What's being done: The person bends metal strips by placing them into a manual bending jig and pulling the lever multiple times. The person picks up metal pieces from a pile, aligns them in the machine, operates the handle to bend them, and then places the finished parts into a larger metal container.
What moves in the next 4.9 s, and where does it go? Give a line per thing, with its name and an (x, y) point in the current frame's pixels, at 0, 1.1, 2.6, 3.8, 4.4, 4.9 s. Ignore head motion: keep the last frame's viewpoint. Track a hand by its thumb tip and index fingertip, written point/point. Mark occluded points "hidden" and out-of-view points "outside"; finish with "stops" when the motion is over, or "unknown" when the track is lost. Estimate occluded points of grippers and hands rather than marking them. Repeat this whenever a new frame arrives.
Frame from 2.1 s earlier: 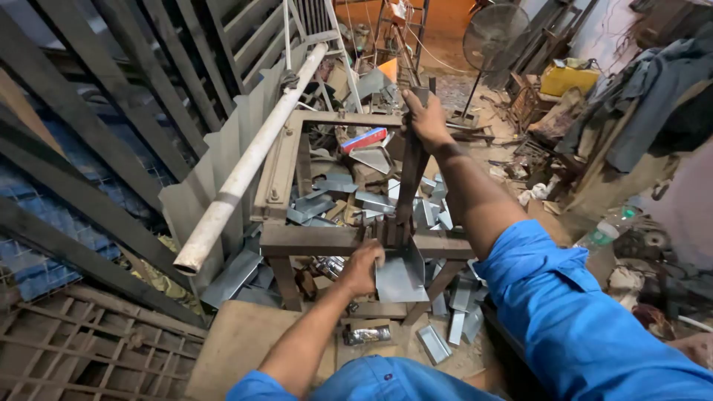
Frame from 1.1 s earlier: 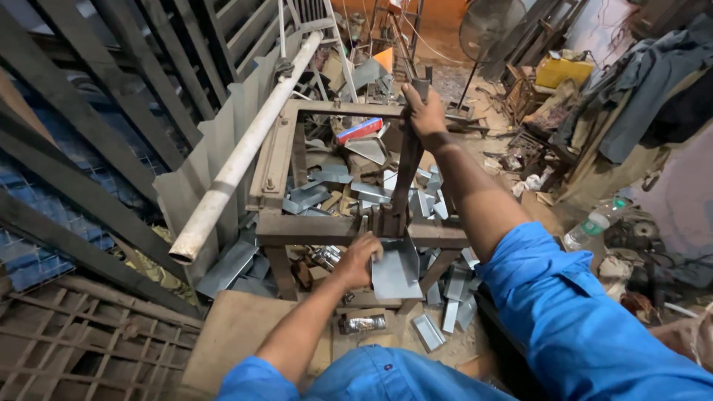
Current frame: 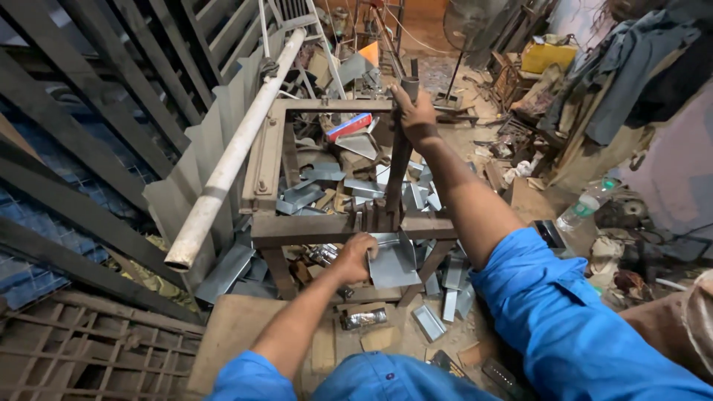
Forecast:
folded sheet metal tray: (392, 262) (397, 268) (316, 298) (362, 299) (363, 296) (365, 290)
rusty pipe lever of the bending jig: (401, 146) (401, 149) (402, 261) (411, 272) stops
left hand: (382, 266)/(371, 255) (393, 278)/(376, 269) (320, 307)/(305, 299) (341, 291)/(339, 288) (341, 299)/(346, 297) (347, 297)/(351, 290)
right hand: (394, 87)/(395, 102) (395, 91)/(395, 104) (390, 288)/(401, 275) (370, 321)/(366, 301) (377, 307)/(375, 298) (383, 301)/(384, 288)

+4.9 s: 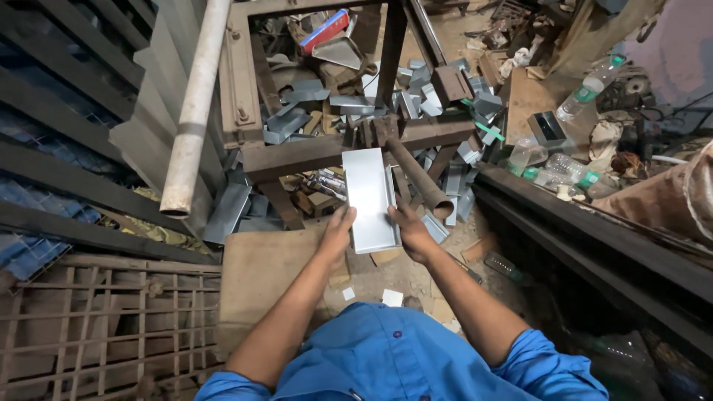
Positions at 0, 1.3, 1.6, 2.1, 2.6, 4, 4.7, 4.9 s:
folded sheet metal tray: (370, 200) (360, 218) (355, 217) (376, 225) (375, 228) (350, 216) (360, 214) (361, 215)
left hand: (353, 209)/(355, 203) (341, 222)/(349, 223) (348, 224)/(340, 225) (365, 250)/(349, 228) (356, 250)/(349, 230) (344, 229)/(336, 226) (356, 233)/(339, 219) (354, 233)/(338, 216)
right hand: (390, 208)/(389, 196) (377, 240)/(380, 217) (371, 235)/(377, 223) (388, 234)/(390, 240) (387, 240)/(389, 247) (388, 211)/(372, 218) (379, 222)/(383, 224) (380, 222)/(384, 233)

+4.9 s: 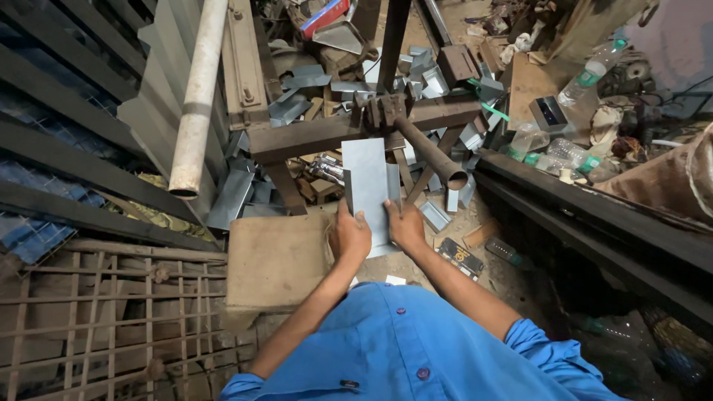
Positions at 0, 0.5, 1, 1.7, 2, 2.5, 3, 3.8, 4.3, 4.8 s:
folded sheet metal tray: (369, 195) (365, 189) (368, 186) (362, 196) (355, 222) (356, 209) (376, 200) (390, 177) (398, 163) (396, 149)
rusty pipe lever of the bending jig: (429, 151) (429, 151) (429, 151) (429, 151) (429, 151) (426, 142) (406, 15) outside stops
left hand: (362, 213)/(346, 196) (366, 206)/(348, 196) (347, 187)/(353, 186) (351, 208)/(331, 170) (357, 201)/(366, 193) (345, 200)/(337, 194) (362, 177)/(359, 187) (374, 156)/(371, 171) (384, 148)/(392, 151) (379, 134)/(388, 136)
right hand: (388, 202)/(391, 214) (384, 196)/(383, 205) (398, 181)/(392, 183) (379, 207)/(377, 185) (378, 200)/(365, 195) (422, 166)/(447, 130) outside outside outside outside

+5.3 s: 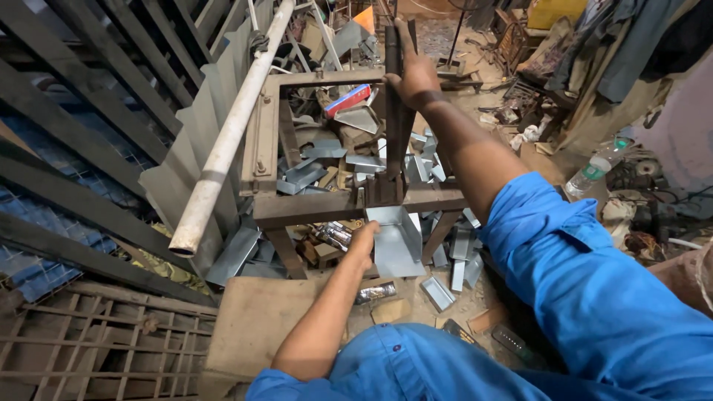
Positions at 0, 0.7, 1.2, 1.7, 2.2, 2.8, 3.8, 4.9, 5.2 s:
rusty pipe lever of the bending jig: (394, 106) (397, 105) (396, 107) (411, 148) (410, 199) (406, 204) (405, 204) (406, 219) (405, 219)
left hand: (380, 227)/(385, 229) (376, 227)/(384, 228) (375, 218)/(383, 218) (376, 223)/(379, 222) (371, 213)/(372, 225) (370, 212)/(370, 226) (370, 207)/(368, 223) (426, 217)/(441, 214) (428, 214)/(440, 211)
right hand: (388, 78)/(401, 18) (391, 80)/(408, 17) (387, 83)/(404, 21) (400, 147)/(422, 117) (406, 201)/(426, 187) (417, 204)/(416, 207) (411, 205)/(413, 206) (417, 241)/(415, 231) (420, 226)/(415, 227)

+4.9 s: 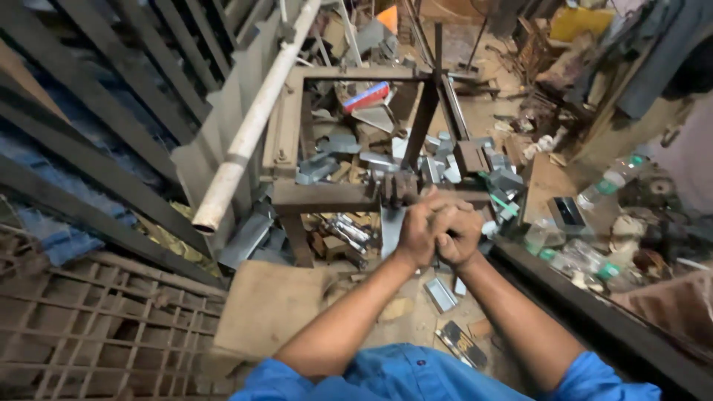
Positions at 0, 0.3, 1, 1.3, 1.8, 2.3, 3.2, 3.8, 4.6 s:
folded sheet metal tray: (394, 234) (394, 234) (394, 234) (394, 234) (394, 234) (394, 234) (394, 234) (404, 231) (417, 212)
rusty pipe lever of the bending jig: (427, 214) (426, 214) (434, 214) (438, 194) (438, 200) (434, 203) (436, 200) (437, 153) (433, 113)
left hand: (449, 212)/(462, 212) (452, 209)/(463, 208) (458, 214)/(464, 214) (469, 176)/(468, 181) (466, 193)/(467, 196) (462, 195)/(462, 198) (454, 206)/(459, 199) (381, 238)/(389, 200) (380, 210)/(396, 198)
right hand: (437, 235)/(434, 227) (442, 221)/(434, 222) (449, 227)/(439, 233) (462, 193)/(452, 197) (451, 200)/(443, 215) (450, 213)/(445, 219) (438, 223)/(436, 225) (439, 130)/(435, 129) (426, 42)/(430, 51)

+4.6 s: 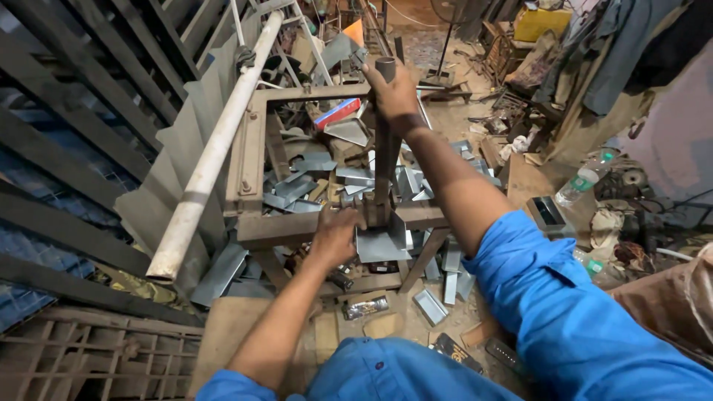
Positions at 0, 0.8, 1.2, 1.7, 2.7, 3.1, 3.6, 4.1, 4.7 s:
folded sheet metal tray: (382, 238) (381, 250) (383, 255) (366, 271) (324, 296) (341, 268) (340, 270) (343, 262) (350, 275)
rusty pipe lever of the bending jig: (384, 136) (384, 135) (384, 134) (383, 136) (393, 264) (395, 273) stops
left hand: (345, 239)/(360, 226) (350, 252)/(359, 231) (350, 266)/(363, 248) (368, 277)/(357, 270) (278, 285)/(325, 263) (297, 256)/(338, 247) (298, 255)/(339, 255) (313, 284)/(321, 254) (330, 284)/(333, 266)
right hand: (365, 67)/(373, 75) (368, 69)/(375, 73) (368, 71)/(376, 77) (366, 76)/(372, 79) (385, 286)/(395, 277) (387, 320)/(379, 309) (366, 324)/(357, 320) (369, 326)/(366, 316) (370, 338)/(370, 325)

